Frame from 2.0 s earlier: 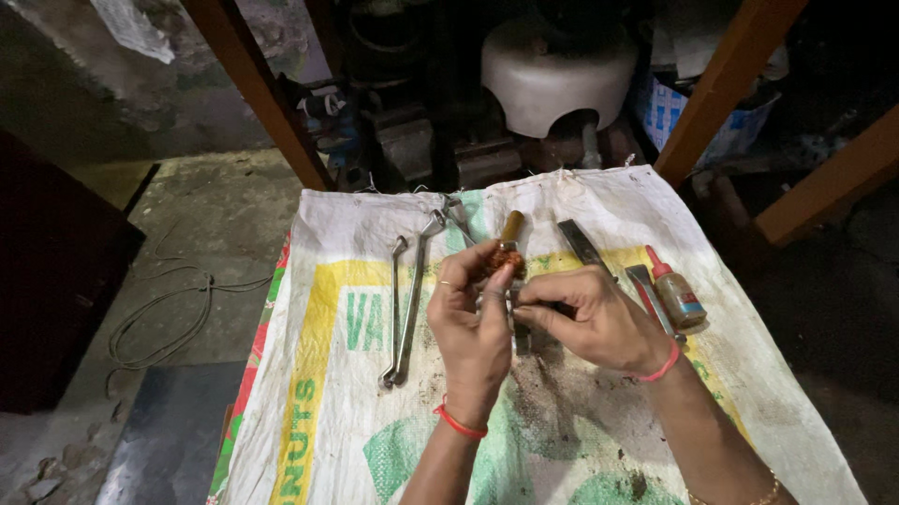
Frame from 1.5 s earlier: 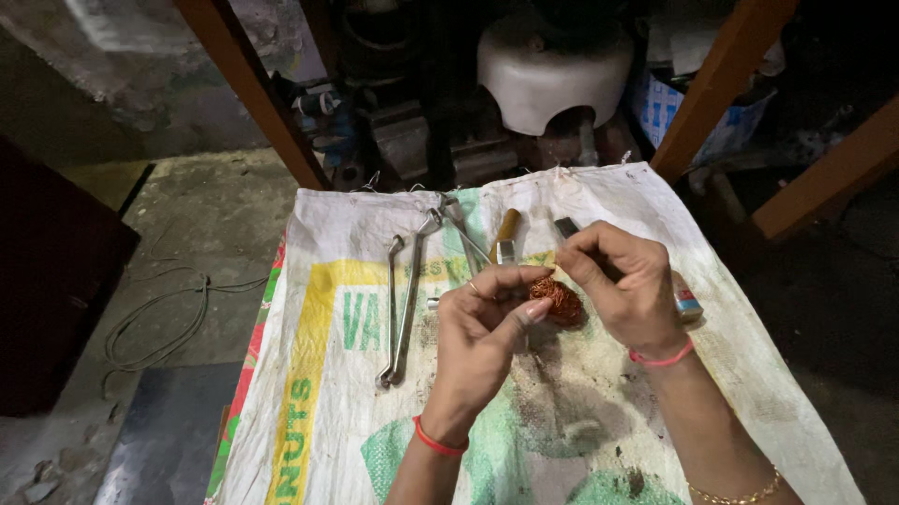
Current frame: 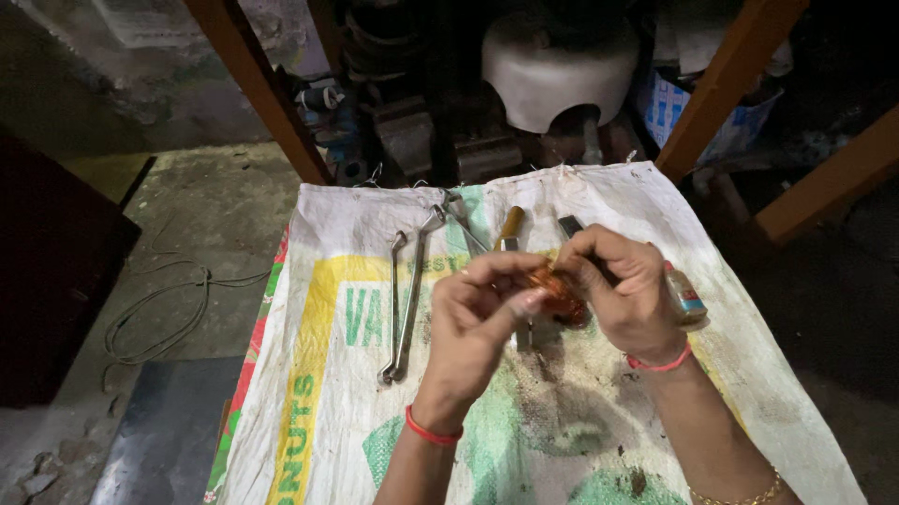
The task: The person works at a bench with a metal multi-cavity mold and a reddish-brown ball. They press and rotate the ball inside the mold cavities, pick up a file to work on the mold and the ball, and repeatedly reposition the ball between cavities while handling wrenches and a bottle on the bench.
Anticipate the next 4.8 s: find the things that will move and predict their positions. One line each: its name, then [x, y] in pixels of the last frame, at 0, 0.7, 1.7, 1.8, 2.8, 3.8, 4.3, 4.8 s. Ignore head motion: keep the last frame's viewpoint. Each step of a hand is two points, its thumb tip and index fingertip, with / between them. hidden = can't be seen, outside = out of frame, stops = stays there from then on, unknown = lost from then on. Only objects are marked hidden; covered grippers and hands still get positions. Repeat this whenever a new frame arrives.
small copper wire ball: [542, 282] [549, 282] [514, 243] [510, 242] [527, 259] [528, 260] [531, 271] [509, 264]
left hand: [541, 298]/[542, 265] [545, 299]/[548, 265] [509, 251]/[500, 219] [516, 252]/[509, 223] [530, 267]/[529, 238] [523, 272]/[510, 247] [514, 268]/[525, 251] [498, 264]/[499, 252]
right hand: [566, 259]/[563, 270] [576, 253]/[560, 262] [530, 299]/[533, 317] [533, 310]/[540, 321] [537, 312]/[542, 313] [536, 276]/[543, 270] [535, 278]/[540, 277] [526, 296]/[526, 289]

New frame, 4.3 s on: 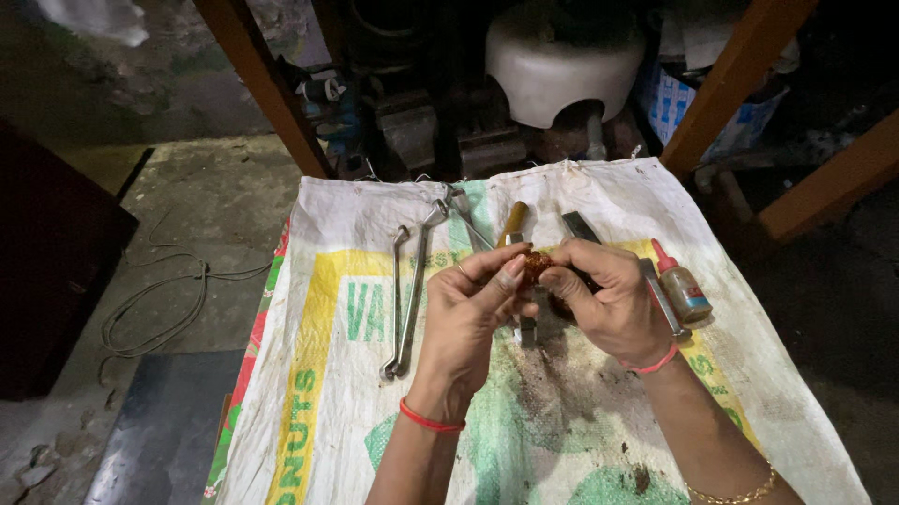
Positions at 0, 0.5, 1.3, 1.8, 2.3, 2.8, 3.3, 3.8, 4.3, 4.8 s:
small copper wire ball: [534, 267] [512, 259] [526, 269] [564, 293] [512, 234] [551, 280] [546, 231] [518, 257] [521, 290] [539, 271]
left hand: [517, 264]/[529, 247] [500, 259]/[501, 248] [523, 272]/[519, 256] [555, 292]/[562, 278] [506, 237]/[505, 222] [541, 282]/[547, 272] [526, 237]/[530, 222] [513, 257]/[512, 236] [514, 270]/[518, 277] [510, 262]/[503, 248]
right hand: [538, 274]/[542, 273] [528, 292]/[528, 285] [540, 299]/[548, 293] [565, 259]/[560, 251] [529, 288]/[527, 287] [560, 254]/[561, 258] [555, 260]/[540, 245] [542, 276]/[538, 267] [535, 277]/[534, 260] [543, 290]/[528, 264]

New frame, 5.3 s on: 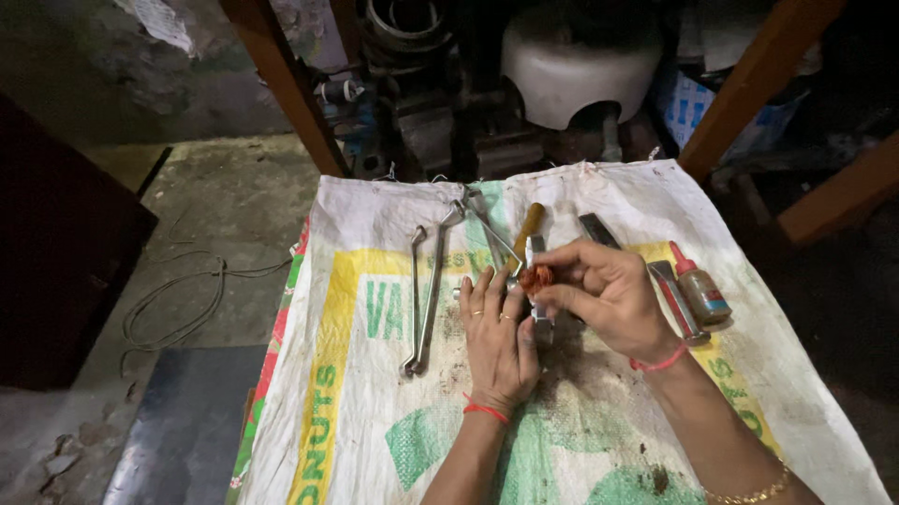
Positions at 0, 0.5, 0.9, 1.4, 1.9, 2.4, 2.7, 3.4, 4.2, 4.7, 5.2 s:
small copper wire ball: [537, 279] [588, 235] [572, 212] [544, 226] [619, 250] [616, 314] [622, 327] hidden hidden hidden [598, 342]
left hand: [533, 316]/[522, 280] [573, 324]/[526, 274] [573, 319]/[530, 274] [570, 319]/[528, 274] [577, 318]/[530, 273] [577, 319]/[530, 272] [578, 318]/[532, 270] [580, 322]/[531, 270] [577, 320]/[526, 269] stops
right hand: [547, 294]/[539, 264] [599, 242]/[588, 222] [578, 221]/[575, 200] [546, 242]/[537, 216] [618, 268]/[606, 252] [616, 323]/[610, 304] [611, 331]/[629, 298] [572, 301]/[572, 302] [565, 311]/[569, 303] [561, 266]/[567, 264] [654, 275]/[656, 277]

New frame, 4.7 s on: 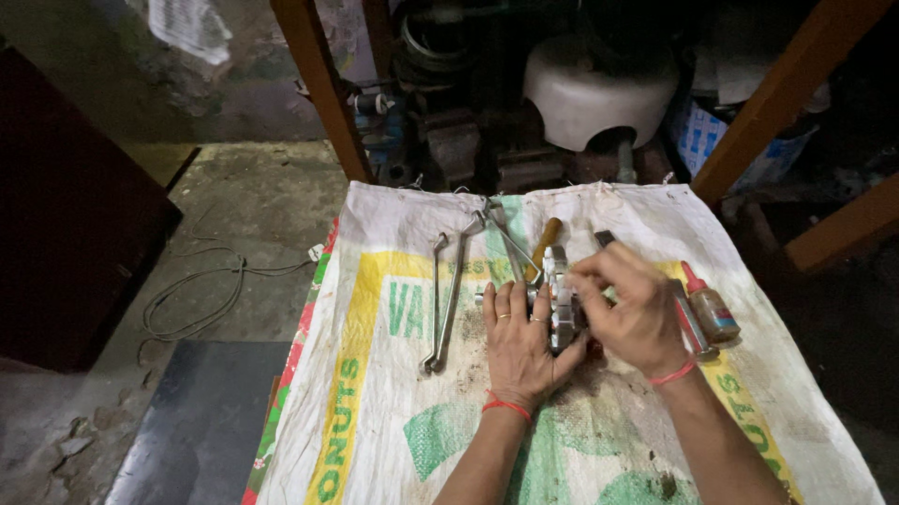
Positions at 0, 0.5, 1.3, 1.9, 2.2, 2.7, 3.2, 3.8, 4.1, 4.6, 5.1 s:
right hand: [574, 279]/[581, 278] [663, 295]/[665, 297] [587, 307]/[587, 290] [556, 309]/[551, 308] [594, 245]/[593, 242] [558, 246]/[570, 250] [564, 255]/[574, 264] [593, 266]/[601, 270] [573, 289]/[573, 271] [568, 262]/[581, 260] [612, 251]/[612, 265]

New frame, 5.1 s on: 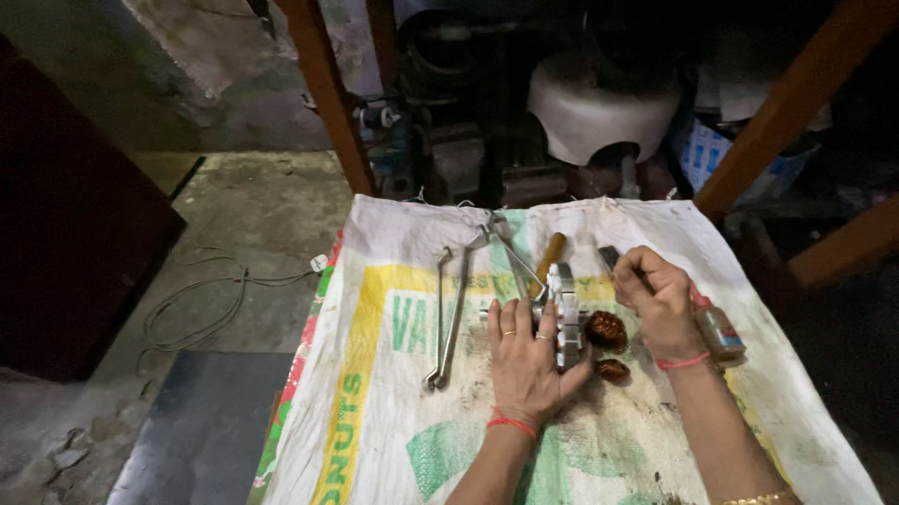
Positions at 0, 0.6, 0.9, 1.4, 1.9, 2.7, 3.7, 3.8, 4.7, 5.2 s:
left hand: [591, 347]/[547, 299] [584, 365]/[544, 300] [594, 376]/[543, 309] [585, 387]/[539, 318] [589, 369]/[545, 305] [578, 375]/[536, 312] [576, 379]/[538, 311] [577, 376]/[539, 309] [582, 371]/[540, 307] [572, 367]/[539, 307]
right hand: [616, 266]/[616, 280] [650, 270]/[650, 279] [620, 278]/[618, 272] [586, 345]/[590, 344] [585, 346]/[591, 341] [589, 344]/[593, 340] [600, 257]/[606, 262] [628, 277]/[633, 278] [588, 325]/[580, 307] [563, 344]/[575, 355]

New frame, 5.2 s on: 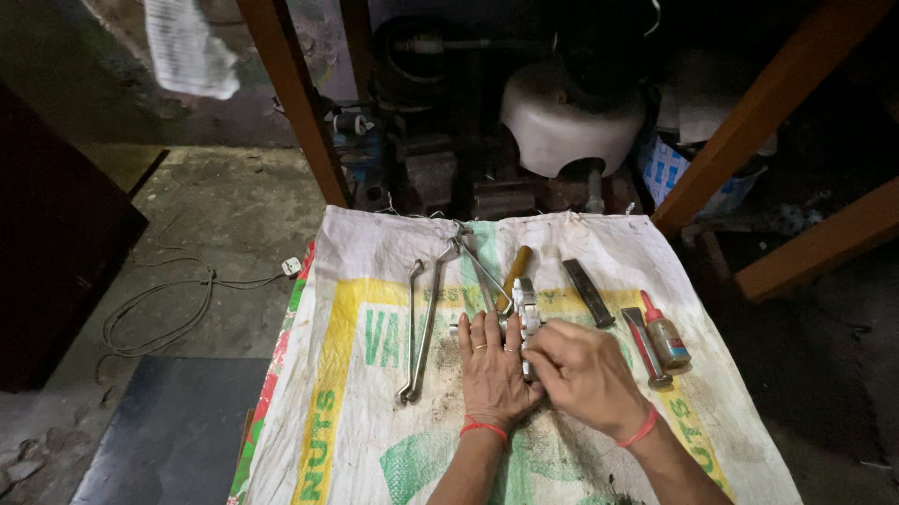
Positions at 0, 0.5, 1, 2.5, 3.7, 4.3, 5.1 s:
right hand: [530, 351]/[541, 361] [596, 275]/[598, 281] [632, 290]/[639, 267] [542, 337]/[550, 336] [570, 303]/[570, 303] [595, 279]/[604, 281] [539, 317]/[549, 315]

